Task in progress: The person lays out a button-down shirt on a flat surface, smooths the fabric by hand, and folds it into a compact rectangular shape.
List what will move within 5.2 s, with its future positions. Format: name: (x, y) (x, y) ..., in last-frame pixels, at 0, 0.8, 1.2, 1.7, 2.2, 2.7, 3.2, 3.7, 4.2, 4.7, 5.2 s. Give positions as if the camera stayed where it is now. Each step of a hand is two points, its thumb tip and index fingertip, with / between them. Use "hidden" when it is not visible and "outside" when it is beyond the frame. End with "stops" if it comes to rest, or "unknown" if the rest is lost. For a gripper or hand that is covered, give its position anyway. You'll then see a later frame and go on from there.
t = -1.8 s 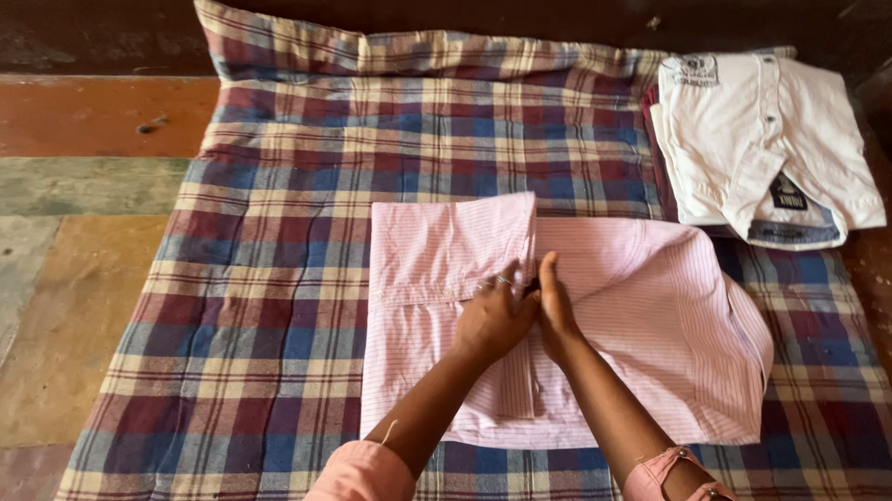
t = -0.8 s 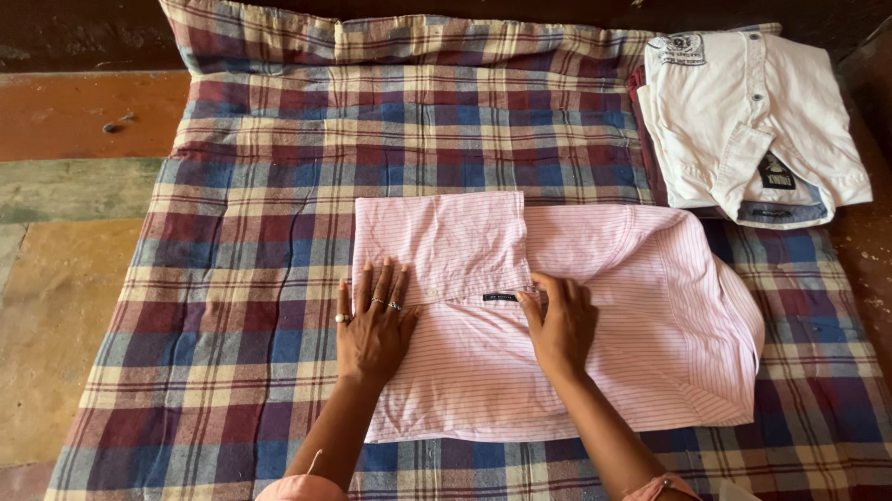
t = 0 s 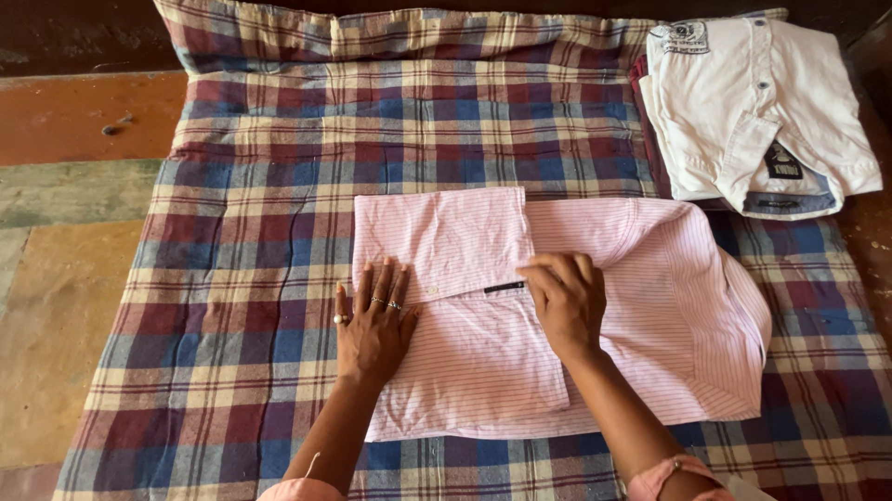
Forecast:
left hand: (417, 308)/(404, 268) (373, 278)/(347, 284) (361, 278)/(330, 263) (417, 279)/(406, 238) (430, 285)/(416, 244) (430, 290)/(408, 249) (429, 288)/(415, 243) (450, 283)/(426, 243) (356, 370)/(330, 335) (426, 349)/(418, 309) (430, 345)/(419, 305)
right hand: (529, 276)/(523, 274) (498, 299)/(504, 262) (485, 292)/(495, 257) (466, 281)/(479, 242) (477, 272)/(491, 236) (400, 295)/(394, 257) (436, 279)/(447, 238) (468, 293)/(467, 253) (468, 310)/(476, 266) (516, 329)/(543, 288) (509, 323)/(524, 280)

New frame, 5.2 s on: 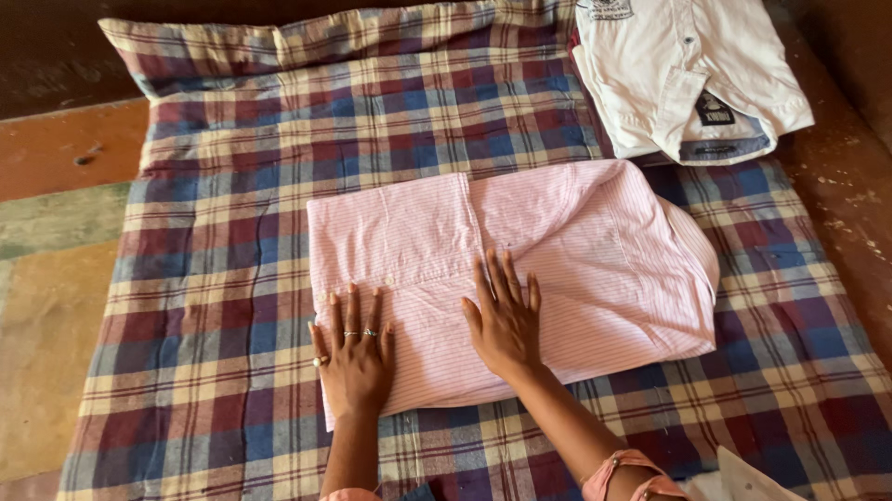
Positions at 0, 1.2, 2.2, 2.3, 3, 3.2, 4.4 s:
pink striped button-down shirt: (509, 284) (528, 281) (606, 264) (601, 268) (535, 267) (475, 288) (486, 281)
left hand: (390, 327)/(377, 291) (383, 268)/(349, 253) (481, 258)/(465, 263) (501, 251)/(491, 263) (448, 234)/(429, 234) (387, 278)/(366, 286) (411, 305)/(357, 292)
right hand: (464, 299)/(473, 257) (436, 279)/(445, 247) (673, 224)/(681, 234) (666, 232)/(689, 237) (602, 236)/(616, 224) (547, 256)/(574, 237) (550, 278)/(590, 251)

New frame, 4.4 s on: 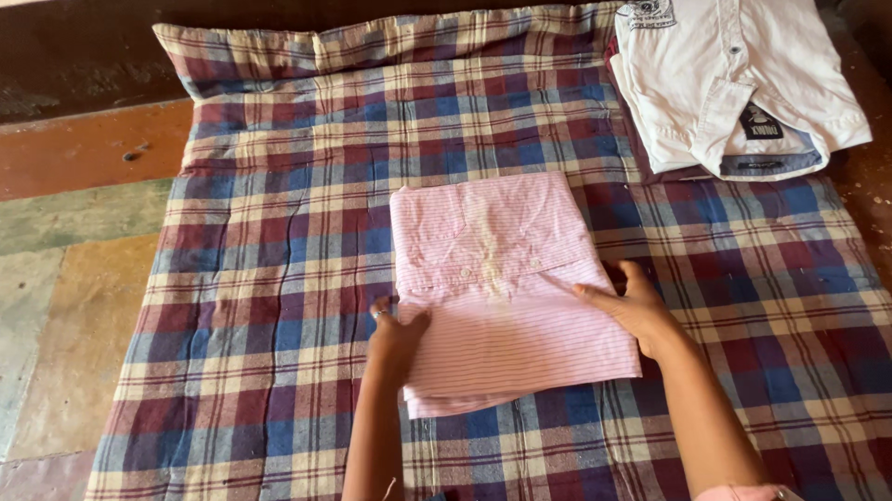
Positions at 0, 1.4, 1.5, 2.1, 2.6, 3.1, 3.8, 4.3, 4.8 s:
pink striped button-down shirt: (507, 289) (483, 288) stops
left hand: (430, 311)/(376, 295) (459, 266)/(435, 233) (461, 266)/(439, 230) (461, 265)/(436, 231) (458, 265)/(434, 230) (495, 273)/(497, 240) (463, 290)/(459, 254) (464, 324)/(446, 281) (425, 330)/(401, 297)
right hand: (575, 289)/(618, 262) (527, 214)/(537, 184) (491, 240)/(490, 205) (484, 234)/(483, 202) (494, 264)/(498, 225) (491, 267)/(492, 228) (491, 265)/(496, 225) (459, 311)/(465, 265) (584, 306)/(606, 268)

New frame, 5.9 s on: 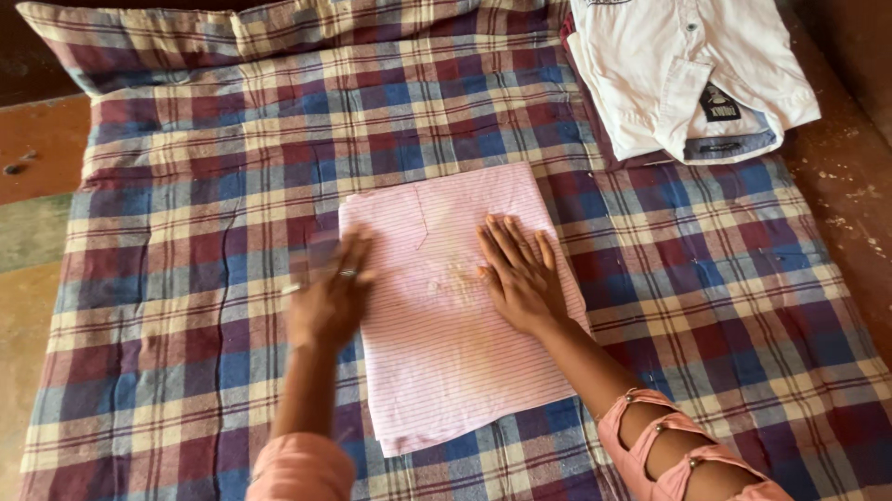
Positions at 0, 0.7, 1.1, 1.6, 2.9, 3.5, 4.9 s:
pink striped button-down shirt: (463, 303) (463, 303) (463, 303) (463, 303) (492, 300) (500, 320) (479, 288)
left hand: (371, 282)/(368, 255) (339, 244)/(297, 234) (338, 247)/(306, 228) (455, 282)/(441, 240) (407, 292)/(418, 296) (398, 310)/(371, 273) (384, 308)/(325, 305)
right hand: (483, 267)/(483, 227) (479, 269)/(477, 229) (481, 271)/(480, 229) (484, 266)/(486, 224) (439, 431)/(463, 323) (547, 303)/(528, 285) (569, 287)/(602, 258)

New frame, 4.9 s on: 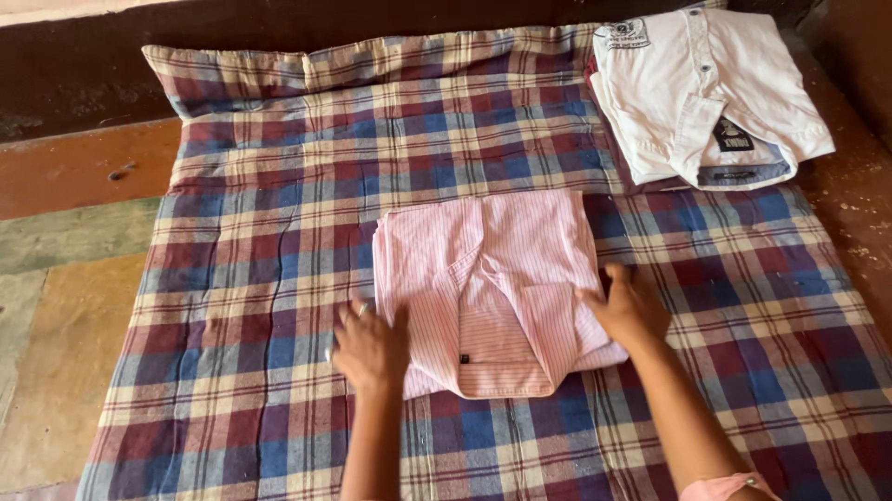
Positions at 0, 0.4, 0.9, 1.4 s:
left hand: (407, 302)/(355, 297) (481, 286)/(466, 244) stops
right hand: (580, 296)/(614, 271) (543, 251)/(544, 216) (557, 230)/(558, 210) (555, 228)/(584, 208)

